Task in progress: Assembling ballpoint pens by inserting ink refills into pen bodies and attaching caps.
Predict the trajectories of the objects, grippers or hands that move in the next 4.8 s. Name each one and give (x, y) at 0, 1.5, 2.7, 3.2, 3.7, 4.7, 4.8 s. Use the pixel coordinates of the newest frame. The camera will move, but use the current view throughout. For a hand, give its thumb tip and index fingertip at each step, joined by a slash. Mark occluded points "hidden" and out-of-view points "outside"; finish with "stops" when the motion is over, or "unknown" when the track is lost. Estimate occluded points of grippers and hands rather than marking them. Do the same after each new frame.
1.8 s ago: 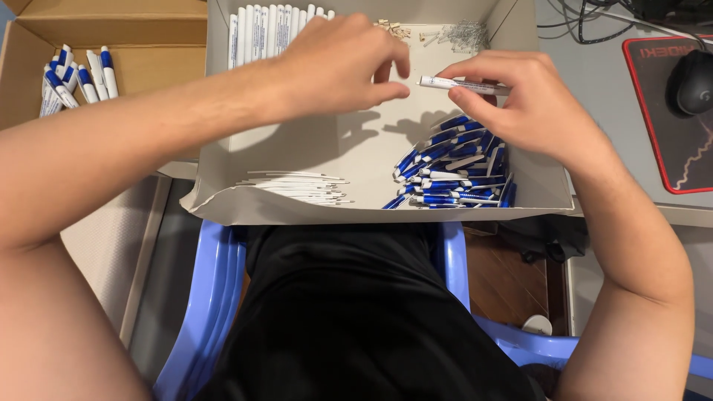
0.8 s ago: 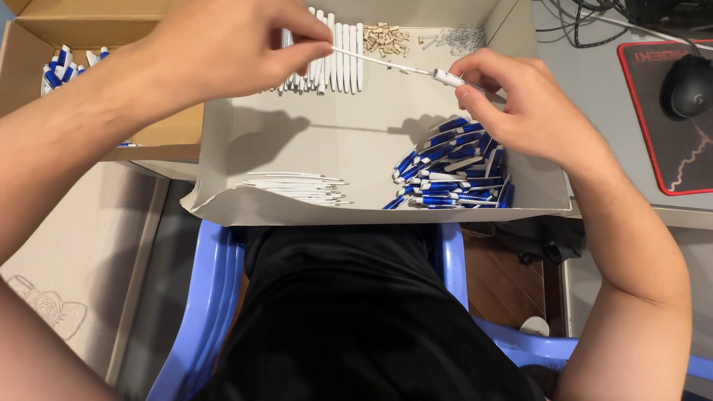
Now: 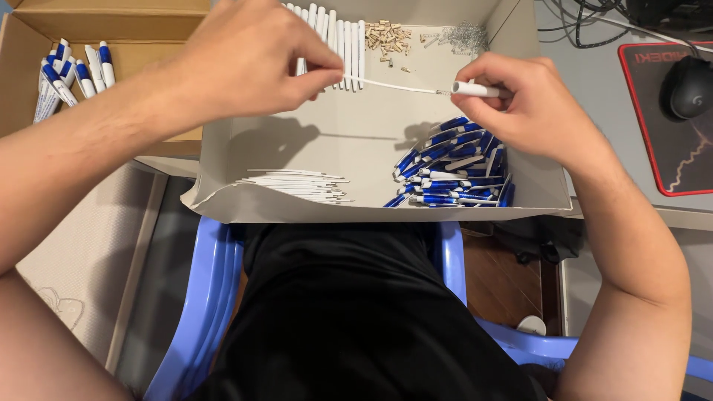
white pen barrel: (479, 90) (391, 48) hidden hidden hidden hidden hidden
white pen barrel: (108, 76) (108, 76) (104, 122) (138, 82) (284, 41) (392, 114) (394, 113)
blue pen cap with white clip: (105, 53) (105, 53) hidden hidden hidden (342, 120) (344, 120)
right hand: (459, 99)/(464, 93) (379, 35)/(396, 44) (354, 51)/(355, 65) (419, 97)/(410, 99) (421, 64)/(406, 48) (406, 117)/(407, 123) (409, 115)/(414, 128)

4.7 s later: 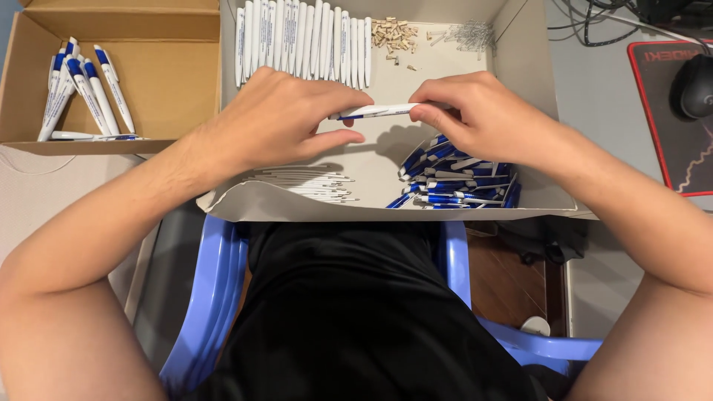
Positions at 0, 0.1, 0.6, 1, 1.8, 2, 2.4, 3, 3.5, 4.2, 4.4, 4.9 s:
white pen barrel: (399, 109) (402, 109) (399, 113) (400, 107) (398, 117) (401, 116) (398, 120) (400, 121) (401, 122) (405, 124) (400, 126) (406, 128)
left hand: (356, 133)/(364, 105) (351, 127)/(359, 101) (352, 120)/(336, 120) (349, 113)/(346, 123) (348, 124)/(348, 125) (347, 125)/(350, 124) (347, 128)/(351, 127) (346, 129)/(350, 129) stops
right hand: (413, 113)/(414, 119) (417, 111)/(420, 124) (419, 112)/(431, 133) (420, 109)/(421, 118) (426, 113)/(422, 127) (421, 122)/(424, 117) (421, 120)/(423, 130) (421, 122)/(422, 124) (420, 125)/(419, 127) (417, 133)/(420, 122) (420, 124)/(422, 138) (417, 134)/(418, 128)

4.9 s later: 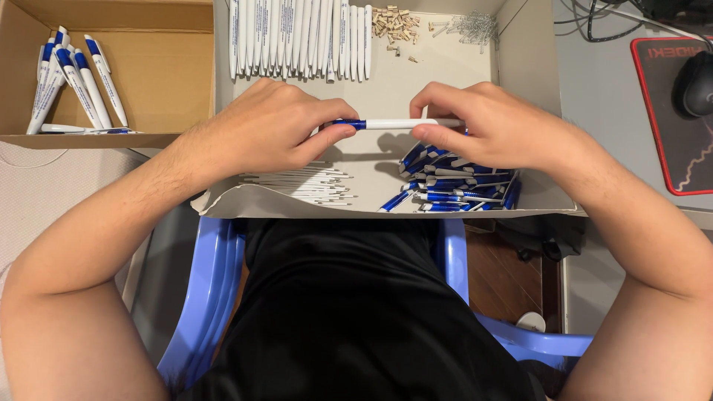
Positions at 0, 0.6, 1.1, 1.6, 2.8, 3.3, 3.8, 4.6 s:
white pen barrel: (409, 124) (403, 125) (403, 127) (414, 120) (422, 100) (422, 101) (433, 60) (428, 74)
right hand: (420, 130)/(420, 124) (421, 124)/(417, 130) (420, 129)/(412, 130) (422, 129)/(424, 121) (428, 110)/(432, 104) (430, 111)/(433, 105) (444, 76)/(447, 81) (444, 85)/(436, 88)

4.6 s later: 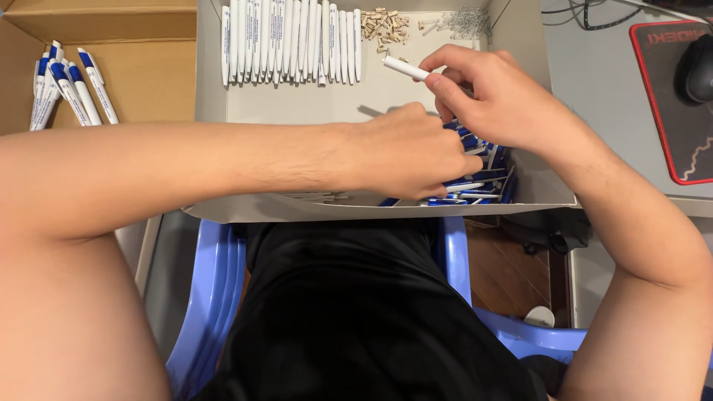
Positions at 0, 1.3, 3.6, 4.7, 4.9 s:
white pen barrel: (414, 71) (426, 51) hidden (333, 41) (327, 47)
thin white ink refill: hidden (372, 63) (291, 166) (283, 163) (283, 163)
left hand: (443, 185)/(444, 165) (349, 71)/(336, 70) (237, 169)/(235, 172) (99, 34)/(82, 42) (119, 70)/(76, 61)
right hand: (431, 82)/(424, 85) (452, 52)/(440, 44) unknown

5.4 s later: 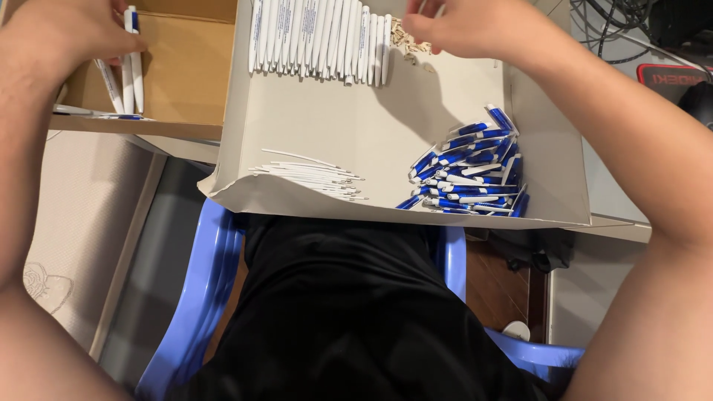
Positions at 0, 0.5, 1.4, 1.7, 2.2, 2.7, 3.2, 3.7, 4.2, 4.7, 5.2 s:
white ballpoint pen with blue cap: (136, 62) (207, 77) (402, 117) (397, 128) (397, 133) (398, 129) stops
right hand: (410, 21)/(410, 31) (477, 27)/(472, 42) (456, 116)/(447, 122) (447, 134)/(440, 140) (446, 135)/(445, 147) (448, 132)/(453, 151) (448, 128)/(447, 134) (451, 124)/(450, 146) (449, 127)/(448, 145) (444, 137)/(445, 136) (445, 139)/(446, 133)

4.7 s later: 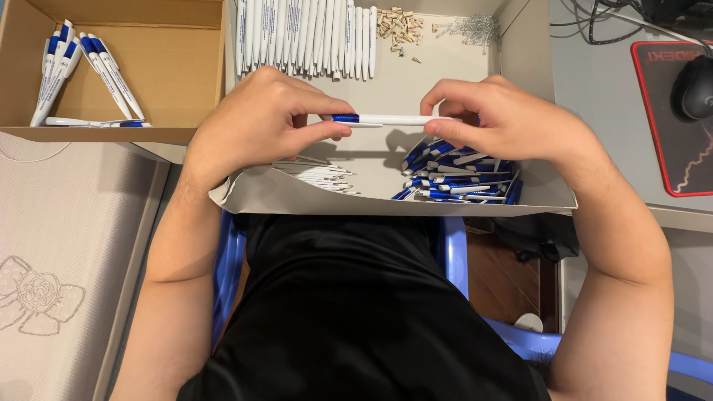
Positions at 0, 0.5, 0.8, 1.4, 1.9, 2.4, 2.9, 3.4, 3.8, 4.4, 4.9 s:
left hand: (347, 130)/(350, 127) (348, 130)/(350, 125) (347, 130)/(350, 124) (346, 130)/(350, 127) (347, 131)/(350, 127) (347, 132)/(348, 131) (347, 132)/(348, 130) (346, 132)/(350, 129) (346, 133)/(351, 129) (349, 125)/(352, 120) (340, 107)/(332, 139)

